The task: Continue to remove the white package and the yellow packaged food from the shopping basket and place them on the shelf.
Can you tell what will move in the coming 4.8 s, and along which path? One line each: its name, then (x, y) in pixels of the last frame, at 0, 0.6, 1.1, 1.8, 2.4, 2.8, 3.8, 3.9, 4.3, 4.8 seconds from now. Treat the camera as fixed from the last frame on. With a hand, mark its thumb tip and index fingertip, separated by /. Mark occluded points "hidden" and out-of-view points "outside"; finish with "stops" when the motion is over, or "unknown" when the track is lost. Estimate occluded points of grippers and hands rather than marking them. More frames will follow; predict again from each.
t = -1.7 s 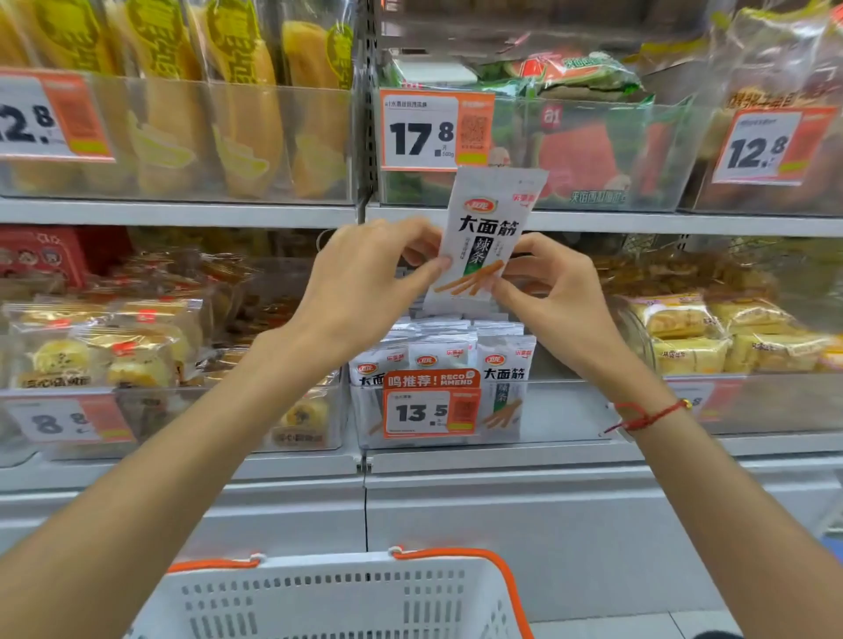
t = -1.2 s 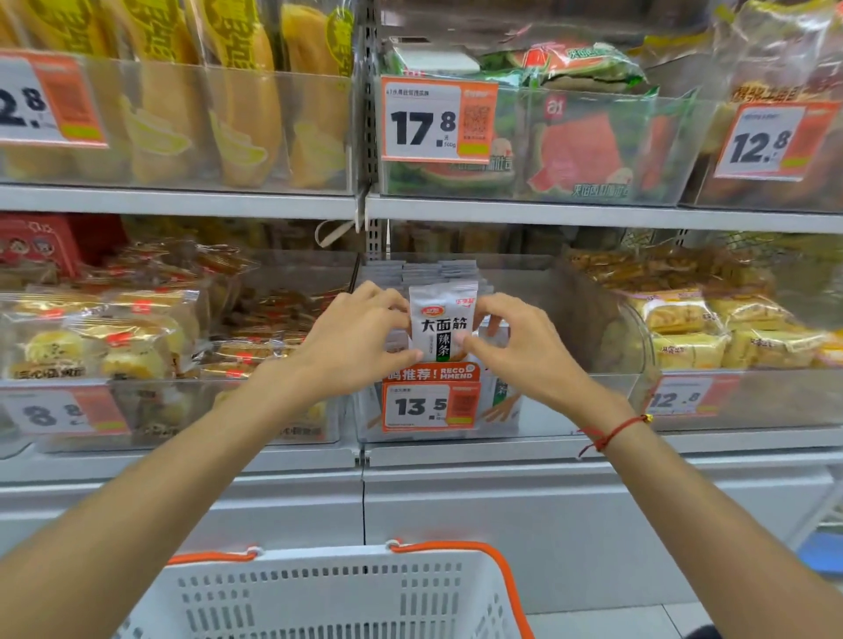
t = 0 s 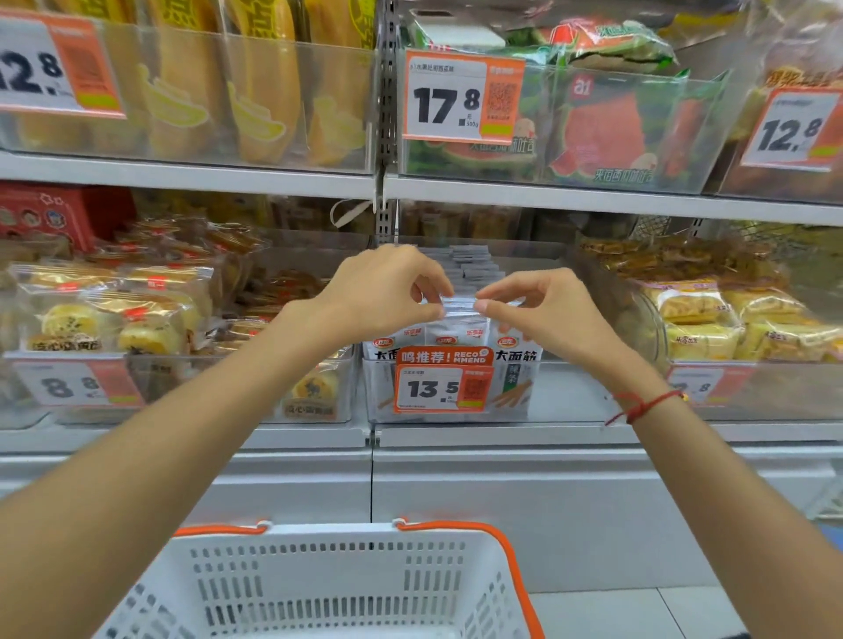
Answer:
white spicy strip snack packet: hidden hidden outside outside (425, 405) (470, 352) (512, 348) (509, 349) (512, 355) (511, 364)
left hand: (450, 303)/(455, 292) (381, 571)/(392, 564) outside outside (421, 416)/(416, 402) (462, 356)/(459, 339) (501, 315)/(483, 309) (504, 312)/(479, 305) (491, 322)/(496, 321) (498, 313)/(487, 293)
right hand: (475, 303)/(472, 296) (431, 615)/(423, 609) outside outside (434, 435)/(422, 414) (477, 368)/(469, 342) (518, 340)/(530, 342) (520, 343)/(538, 349) (521, 363)/(532, 360) (505, 341)/(486, 315)

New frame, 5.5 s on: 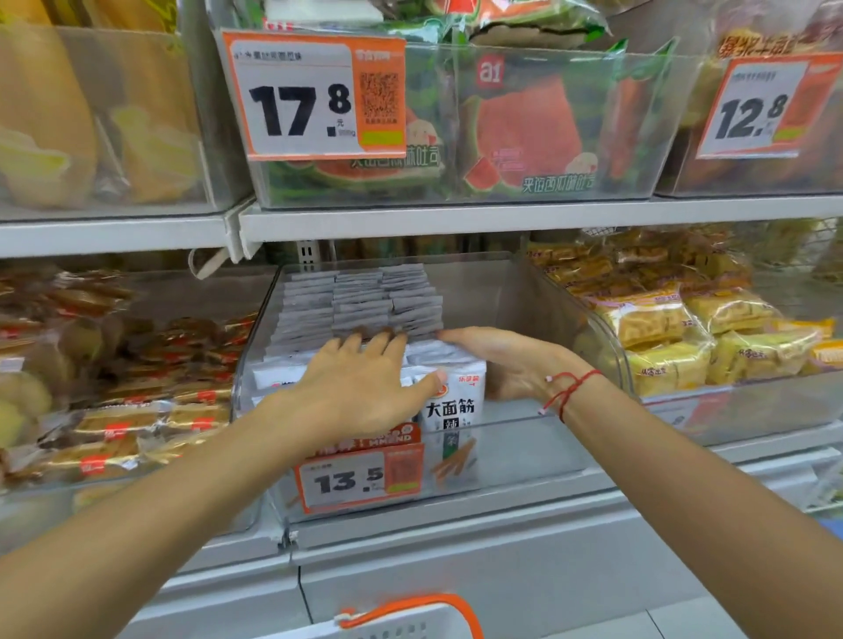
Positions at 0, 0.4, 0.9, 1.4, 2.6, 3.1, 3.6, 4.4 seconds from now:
left hand: (443, 375)/(407, 326) (462, 382)/(400, 315) (449, 377)/(402, 316) (451, 378)/(401, 316) (320, 337)/(319, 339) (328, 314)/(339, 317) (186, 352)/(215, 330) (166, 386)/(174, 357)
right hand: (425, 343)/(412, 364) (405, 320)/(389, 327) (401, 290)/(412, 274) (416, 328)/(404, 355) (379, 337)/(376, 318) (368, 313)/(364, 287) (319, 326)/(324, 292) (204, 389)/(222, 394)

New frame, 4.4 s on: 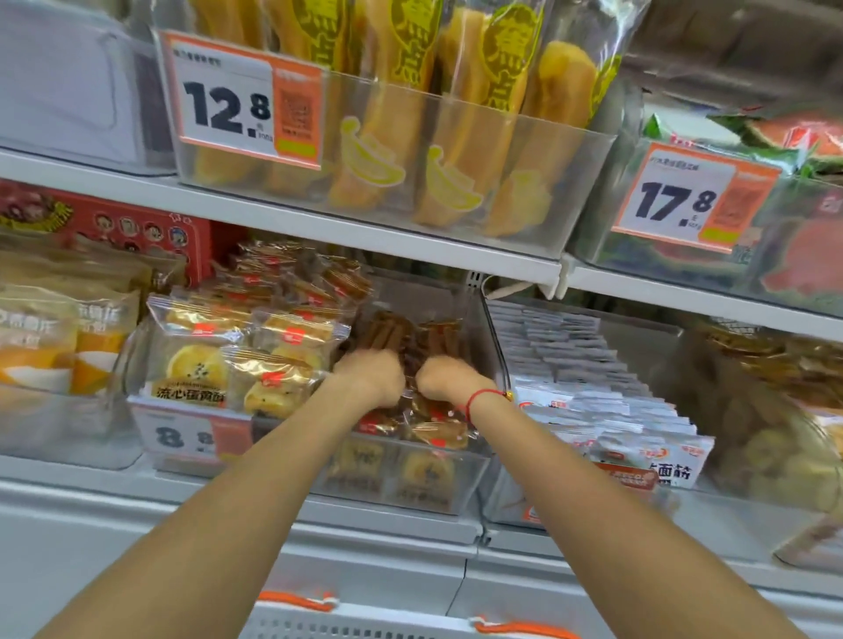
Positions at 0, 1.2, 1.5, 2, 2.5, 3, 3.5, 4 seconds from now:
left hand: (394, 370)/(391, 346) (408, 318)/(415, 309) (281, 301)/(280, 306) (281, 306)/(294, 301) (289, 297)/(276, 314) (232, 277)/(230, 307) (228, 281)/(238, 277) (247, 282)/(252, 281)
right hand: (425, 382)/(426, 389) (430, 339)/(432, 330) (340, 279)/(349, 299) (308, 284)/(312, 275) (307, 277)/(312, 283) (319, 289)/(329, 300) (280, 275)/(297, 254) (301, 258)/(305, 240)

